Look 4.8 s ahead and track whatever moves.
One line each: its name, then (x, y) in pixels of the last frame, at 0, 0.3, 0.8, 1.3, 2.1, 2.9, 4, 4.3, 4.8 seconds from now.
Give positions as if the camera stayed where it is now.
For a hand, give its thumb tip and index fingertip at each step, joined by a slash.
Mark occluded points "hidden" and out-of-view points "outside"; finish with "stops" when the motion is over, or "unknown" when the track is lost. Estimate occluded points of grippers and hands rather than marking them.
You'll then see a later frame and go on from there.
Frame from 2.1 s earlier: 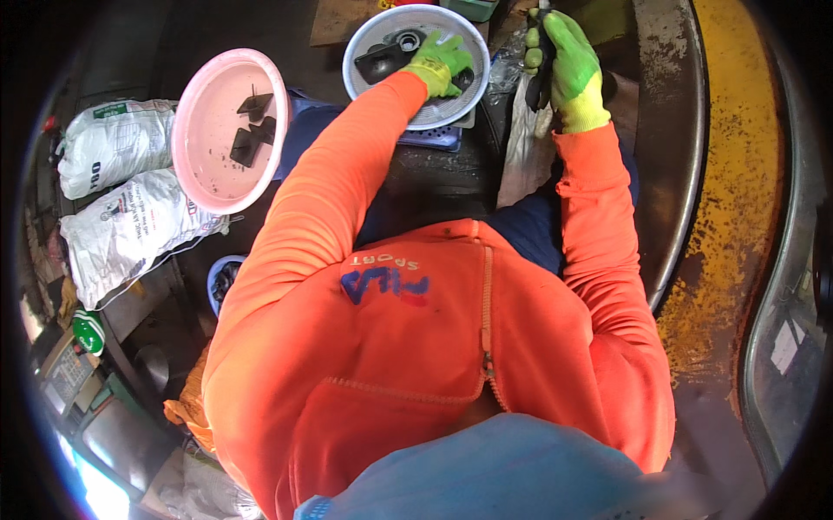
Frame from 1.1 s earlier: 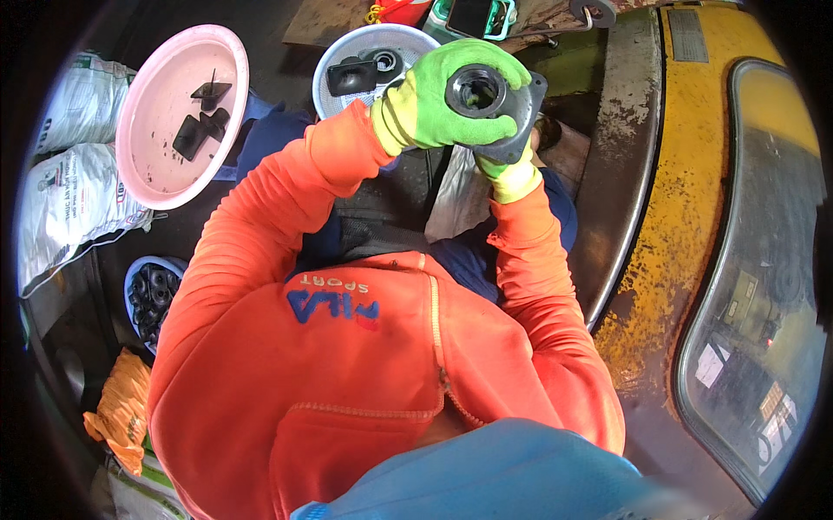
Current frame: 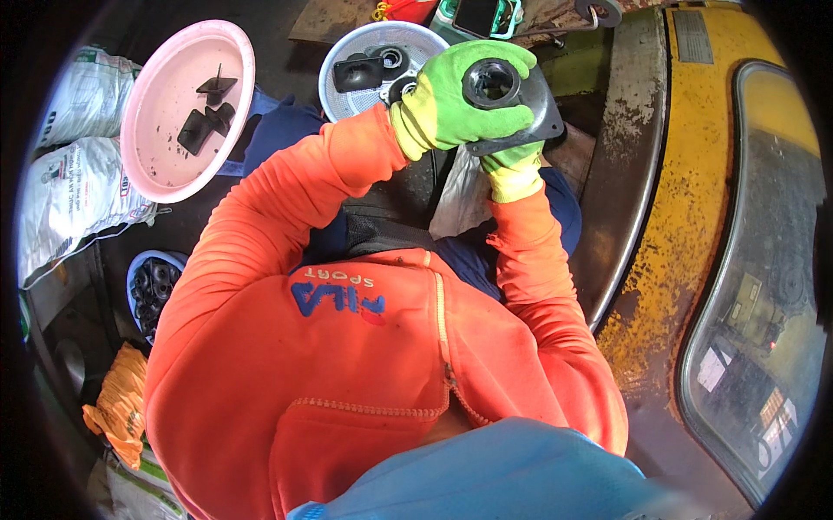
black plastic horn with square flange: (505, 100) (496, 109) (481, 135) (506, 107) (469, 173) (497, 130) outside (447, 24) (518, 97)
left hand: (517, 117)/(525, 75) (503, 134)/(523, 99) (471, 160)/(522, 134) (521, 133)/(531, 88) (448, 203)/(505, 180) (502, 155)/(526, 119) (444, 14)/outside outside/(472, 1) (512, 125)/(537, 59)
right hand: (464, 97)/(480, 73) (453, 133)/(471, 84) (445, 125)/(460, 84) (468, 104)/(480, 77) (437, 160)/(449, 112) (441, 161)/(467, 100) (533, 99)/(513, 70) (525, 97)/(514, 77) (482, 108)/(508, 73)

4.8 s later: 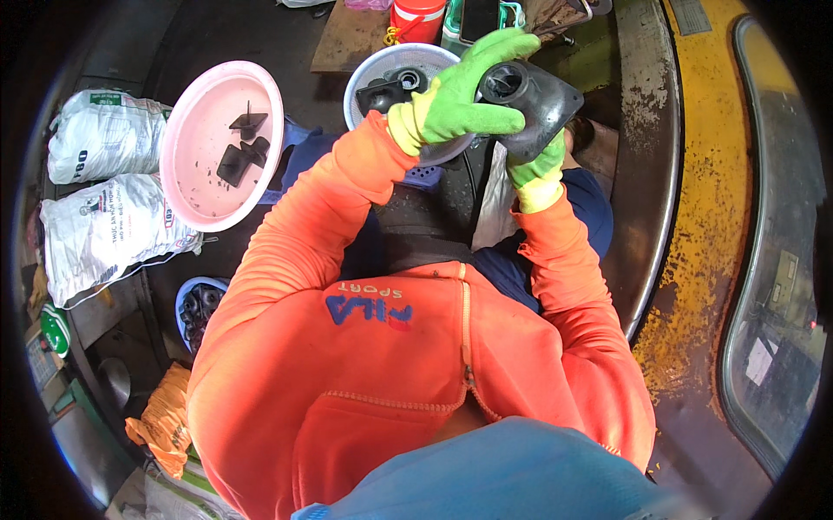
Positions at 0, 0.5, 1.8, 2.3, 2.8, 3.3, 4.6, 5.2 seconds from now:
black plastic horn with square flange: (523, 101) (507, 115) (507, 124) (492, 184) (462, 36) (489, 84) (460, 60) (488, 69)
knife with black and green handle: hidden hidden hidden hidden (544, 115) (551, 91) (492, 100) (530, 125)
left hand: (523, 129)/(534, 60) (522, 134)/(529, 90) (521, 149)/(532, 106) (478, 214)/(520, 185) (443, 28)/(475, 21) (465, 40)/(511, 55) (447, 76)/(466, 21) (492, 108)/(479, 17)
right hand: (494, 117)/(513, 79) (482, 121)/(487, 81) (471, 139)/(483, 93) (488, 182)/(461, 155) (558, 88)/(523, 79) (539, 78)/(545, 65) (487, 102)/(476, 89) (530, 101)/(498, 111)

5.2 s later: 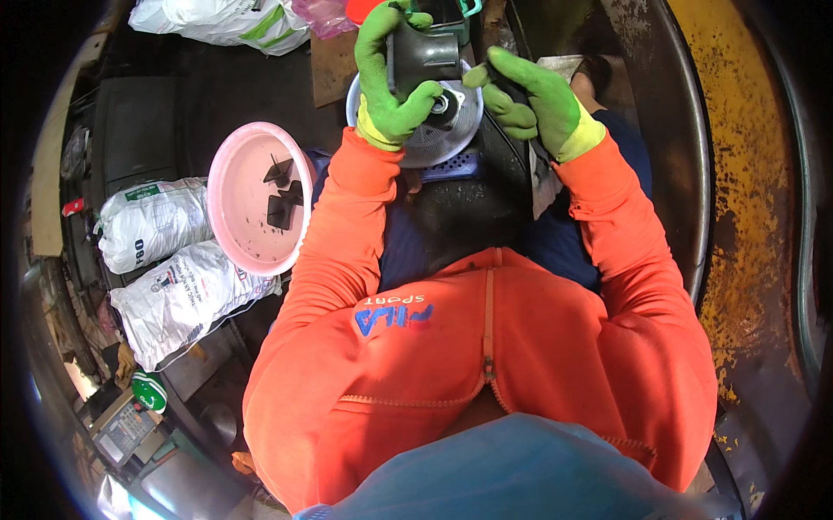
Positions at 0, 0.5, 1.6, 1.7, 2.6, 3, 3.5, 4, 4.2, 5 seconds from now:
black plastic horn with square flange: (422, 55) (458, 93) (392, 69) (396, 69) (351, 77) (248, 235) (366, 313) (294, 347) hidden hidden
knife with black and green handle: (504, 86) (495, 92) (450, 83) (452, 85) (507, 64) hidden hidden hidden hidden (496, 58)
left hand: (447, 89)/(385, 12) (419, 47)/(472, 47) (374, 79)/(390, 1) (385, 82)/(387, 1) (312, 85)/(323, 24) (262, 250)/(240, 247) (373, 306)/(372, 308) (313, 344)/(309, 340) (333, 324)/(334, 323) (316, 126)/(307, 104)
right hand: (492, 62)/(466, 86) (488, 82)/(470, 59) (451, 93)/(441, 81) (451, 95)/(440, 89) (507, 35)/(470, 52) (485, 49)/(470, 68) (505, 54)/(498, 74) (527, 51)/(520, 69) (520, 57)/(513, 77) (483, 35)/(470, 32)

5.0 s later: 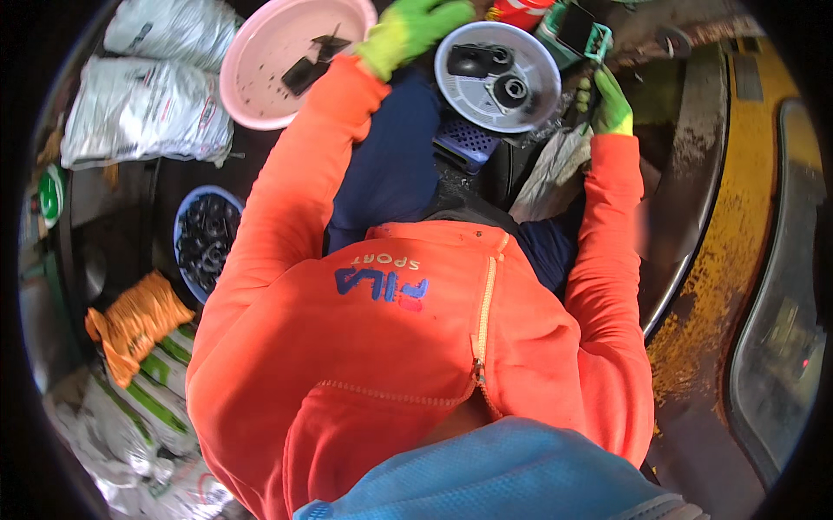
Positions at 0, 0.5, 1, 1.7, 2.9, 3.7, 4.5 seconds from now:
black plastic horn with square flange: (509, 91) (524, 94) (623, 78) (618, 79) (615, 84) (606, 88) (606, 93)
knife with black and green handle: (592, 96) (636, 86) hidden hidden hidden hidden hidden
left hand: (456, 21)/(454, 3) (528, 103)/(531, 83) (615, 96)/(629, 61) (619, 103)/(635, 72) (619, 102)/(627, 74) (605, 102)/(627, 77) (604, 114)/(623, 94)
right hand: (599, 77)/(590, 68) (614, 97)/(614, 88) (606, 79)/(607, 56) (576, 75)/(589, 47) (576, 76)/(587, 58) (585, 95)/(585, 76) (558, 104)/(571, 76)

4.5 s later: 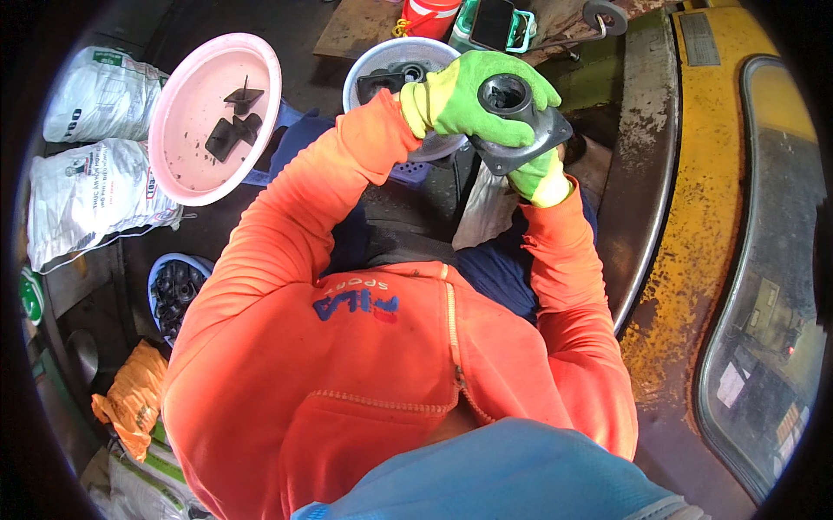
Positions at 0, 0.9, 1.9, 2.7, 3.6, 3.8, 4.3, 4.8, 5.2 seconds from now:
black plastic horn with square flange: (514, 117) outside (439, 6) (472, 52) (468, 52) (474, 62) (469, 57) (484, 72) (476, 58)
knife with black and green handle: hidden (541, 79) (403, 118) stops
large L-shaped metal hex key: (596, 34) (596, 34) (602, 37) (484, 64) (651, 119) (514, 69) (610, 111) (483, 83) (531, 80)
left hand: (517, 140)/(538, 109) outside (464, 13)/outside (503, 49)/(508, 32) (505, 62)/(504, 40) (508, 63)/(508, 45) (509, 62)/(510, 52) (508, 68)/(510, 50) (500, 60)/(509, 44)
right hand: (467, 133)/(477, 98) (544, 69)/(544, 60) (574, 39)/(590, 46) (500, 114)/(508, 95) (540, 138)/(547, 115) (515, 128)/(518, 118) (523, 155)/(509, 142) (485, 141)/(471, 144) (502, 140)/(489, 142)

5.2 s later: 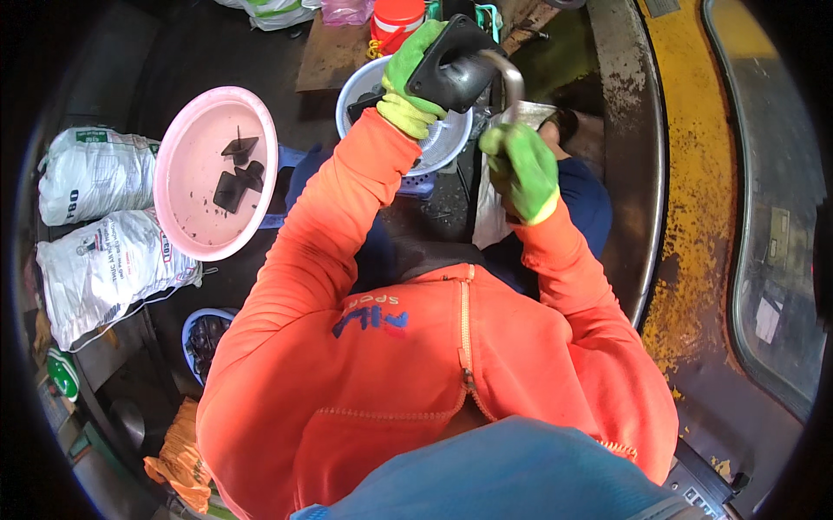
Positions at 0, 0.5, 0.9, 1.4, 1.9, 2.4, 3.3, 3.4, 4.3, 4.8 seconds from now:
black plastic horn with square flange: (454, 65) (424, 43) (422, 42) (479, 43) (481, 49) (491, 37) hidden hidden (502, 99) (488, 147)
knife with black and green handle: (405, 139) (405, 139) (405, 139) (405, 139) (405, 139) (405, 139) (422, 117) (434, 94) hidden hidden
large L-shaped metal hex key: (512, 78) (590, 29) (570, 19) (559, 15) stops
left hand: (477, 62)/(481, 44) (448, 48)/(431, 20) (440, 50)/(427, 28) (427, 18)/(452, 8) (405, 25)/outside (423, 22)/(443, 3) outside outside (523, 120)/(518, 78) (472, 178)/(525, 149)
right hand: (499, 138)/(487, 142) (574, 55)/(560, 57) (548, 29)/(546, 29) (513, 48)/(496, 37) (518, 50)/(499, 42) (517, 37)/(508, 30) (436, 102)/(424, 105) (465, 84)/(439, 86) (467, 99)/(480, 53) (457, 154)/(451, 114)

